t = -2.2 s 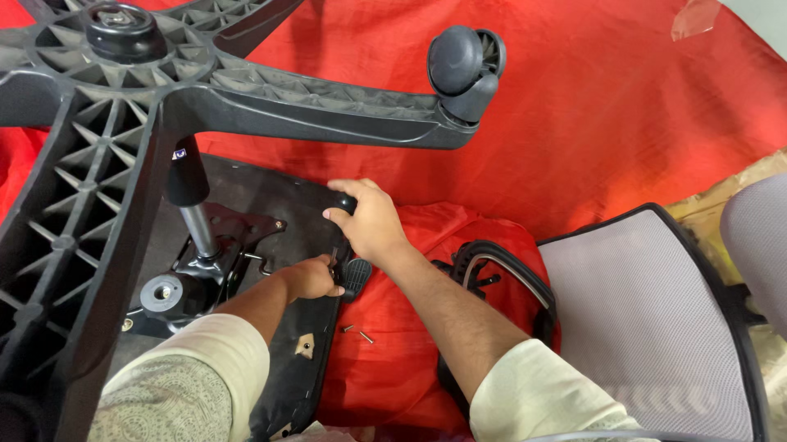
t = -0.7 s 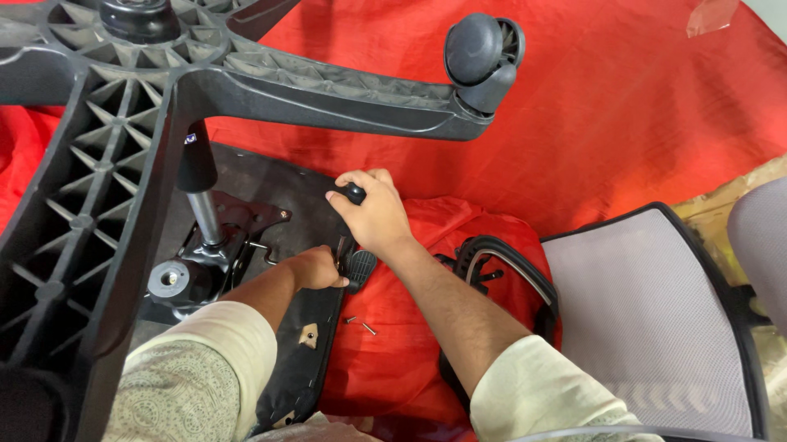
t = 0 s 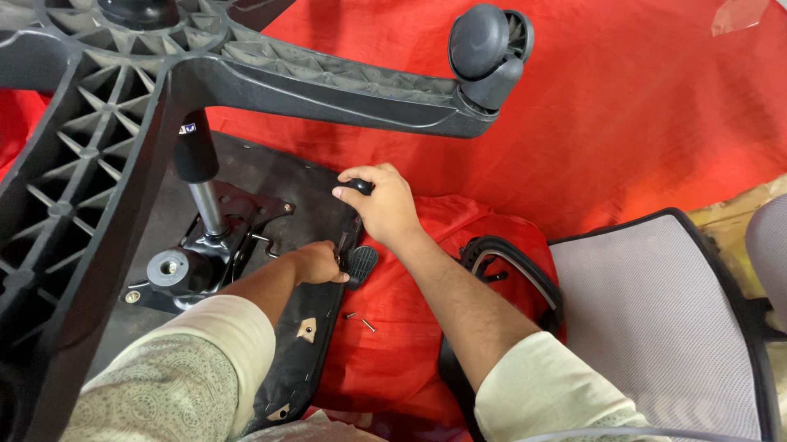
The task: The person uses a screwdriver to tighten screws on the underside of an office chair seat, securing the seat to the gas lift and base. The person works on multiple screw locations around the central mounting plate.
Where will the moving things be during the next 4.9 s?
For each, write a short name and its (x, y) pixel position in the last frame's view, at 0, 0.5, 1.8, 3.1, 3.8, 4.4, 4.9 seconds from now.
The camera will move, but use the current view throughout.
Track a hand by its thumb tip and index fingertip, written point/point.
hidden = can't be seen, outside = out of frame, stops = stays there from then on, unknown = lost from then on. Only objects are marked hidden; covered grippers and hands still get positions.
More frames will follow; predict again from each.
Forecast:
right hand: (339, 194)/(345, 178) (335, 200)/(342, 182) (348, 200)/(352, 174) (358, 199)/(363, 170) (360, 201)/(358, 173) (363, 201)/(357, 174) (348, 209)/(351, 187)

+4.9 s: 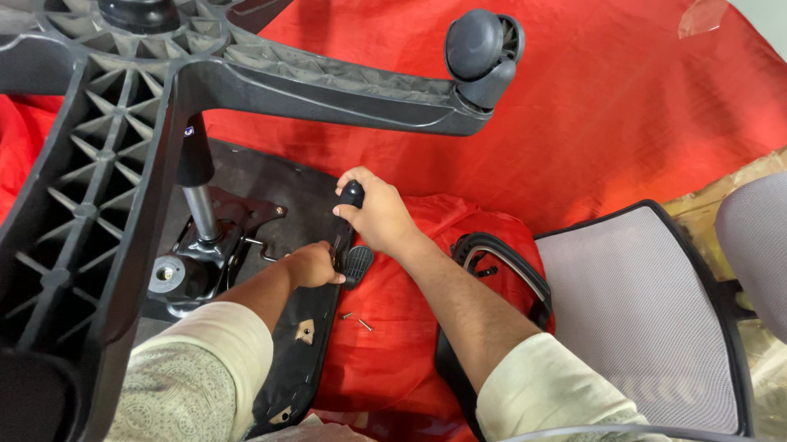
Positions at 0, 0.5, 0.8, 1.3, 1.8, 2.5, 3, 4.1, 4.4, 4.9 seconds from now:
black-handled screwdriver: (347, 217) (348, 219) (353, 220) (353, 230) (369, 220) (372, 221) (358, 218) (355, 210) (354, 212) (351, 216)
right hand: (337, 210)/(340, 188) (339, 209)/(349, 192) (352, 210)/(346, 184) (352, 223)/(344, 195) (372, 205)/(382, 188) (373, 199)/(387, 199) (356, 204)/(364, 181) (346, 205)/(356, 182) (350, 201)/(353, 176) (350, 212)/(350, 186)

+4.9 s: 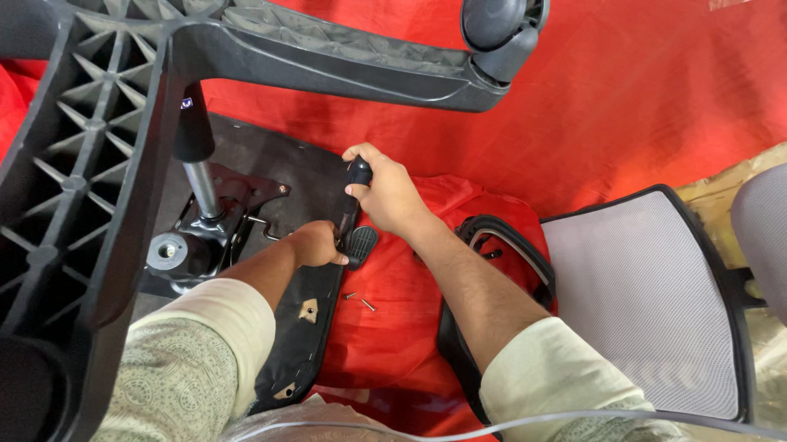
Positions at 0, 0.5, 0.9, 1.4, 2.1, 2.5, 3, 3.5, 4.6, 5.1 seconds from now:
black-handled screwdriver: (352, 195) (352, 196) (354, 193) (348, 211) (351, 203) (452, 184) (454, 246) (427, 282) (255, 343) (226, 311)
left hand: (344, 262)/(335, 243) (345, 263)/(336, 243) (347, 262)/(336, 243) (345, 264)/(339, 245) (354, 258)/(345, 247) (350, 261)/(341, 249) (348, 298)/(332, 251) (326, 298)/(318, 276) (214, 374)/(212, 357) (198, 367)/(198, 330)
right hand: (351, 192)/(351, 164) (345, 187)/(353, 156) (341, 176)/(356, 162) (342, 208)/(334, 183) (343, 201)/(342, 173) (475, 172)/(495, 153) (510, 243)/(490, 246) (471, 256)/(456, 261) (261, 328)/(267, 302) (226, 296)/(241, 272)

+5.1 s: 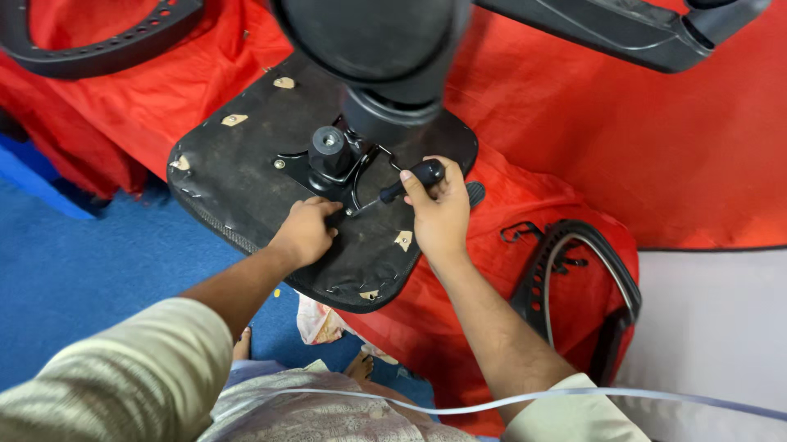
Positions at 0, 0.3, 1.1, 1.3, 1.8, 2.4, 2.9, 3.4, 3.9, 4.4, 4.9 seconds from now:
black-handled screwdriver: (397, 188) (390, 173) (377, 168) (373, 164) (376, 166) (378, 157) (373, 158) (378, 157) (371, 158) (370, 146) (375, 154)
left hand: (331, 233)/(342, 205) (312, 220)/(348, 196) (320, 203)/(367, 193) (323, 208)/(368, 197) (322, 212)/(364, 201) (324, 199)/(373, 193) (318, 193)/(373, 189) (317, 194)/(369, 190) (316, 195)/(369, 191) (314, 195)/(370, 192) (309, 204)/(362, 189)
right hand: (406, 175)/(422, 164) (399, 168)/(419, 159) (382, 163)/(404, 150) (377, 158)/(397, 139) (386, 161)/(405, 139) (378, 150)/(398, 147) (373, 168)/(378, 153) (381, 138)/(404, 138) (367, 162)/(375, 150) (363, 133)/(390, 128) (374, 137)/(386, 137)

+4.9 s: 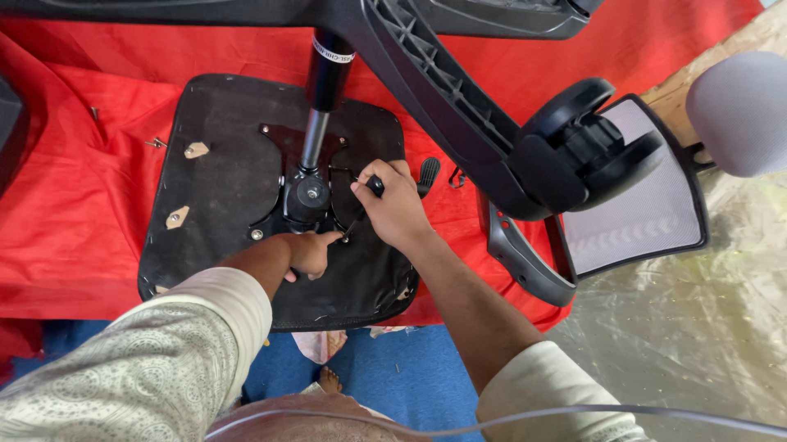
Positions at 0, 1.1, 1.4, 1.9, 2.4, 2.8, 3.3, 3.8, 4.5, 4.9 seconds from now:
right hand: (356, 190)/(363, 183) (346, 201)/(339, 182) (333, 201)/(333, 178) (339, 195)/(342, 185) (347, 200)/(341, 175) (352, 196)/(355, 164) (342, 197)/(346, 169) (341, 193)/(346, 181) (341, 191)/(342, 177) (343, 192)/(335, 167)

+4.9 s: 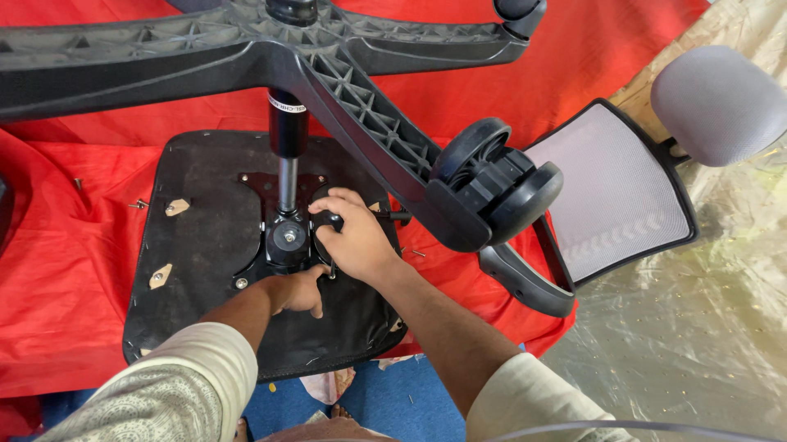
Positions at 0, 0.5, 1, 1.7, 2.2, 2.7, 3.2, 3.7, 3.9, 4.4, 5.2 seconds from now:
black-handled screwdriver: (331, 231) (331, 228) (329, 225) (330, 226) (335, 228) (339, 227) (342, 223) (345, 220) (339, 222) stops
left hand: (318, 316)/(327, 271) (320, 315)/(330, 272) (322, 314)/(330, 265) (322, 309)/(330, 272) (340, 264)/(331, 250) (339, 258)/(330, 262) (342, 245)/(338, 242) (351, 245)/(333, 234) (350, 245)/(340, 218) (340, 236)/(337, 228) (339, 233)/(343, 225)
right hand: (318, 228)/(308, 205) (325, 232)/(317, 206) (314, 227)/(318, 193) (315, 227)/(312, 205) (320, 224)/(322, 209) (321, 220)/(325, 199) (334, 217)/(328, 193) (343, 217)/(339, 191) (336, 215)/(333, 194) (332, 211)/(332, 191) (334, 206)/(331, 179)

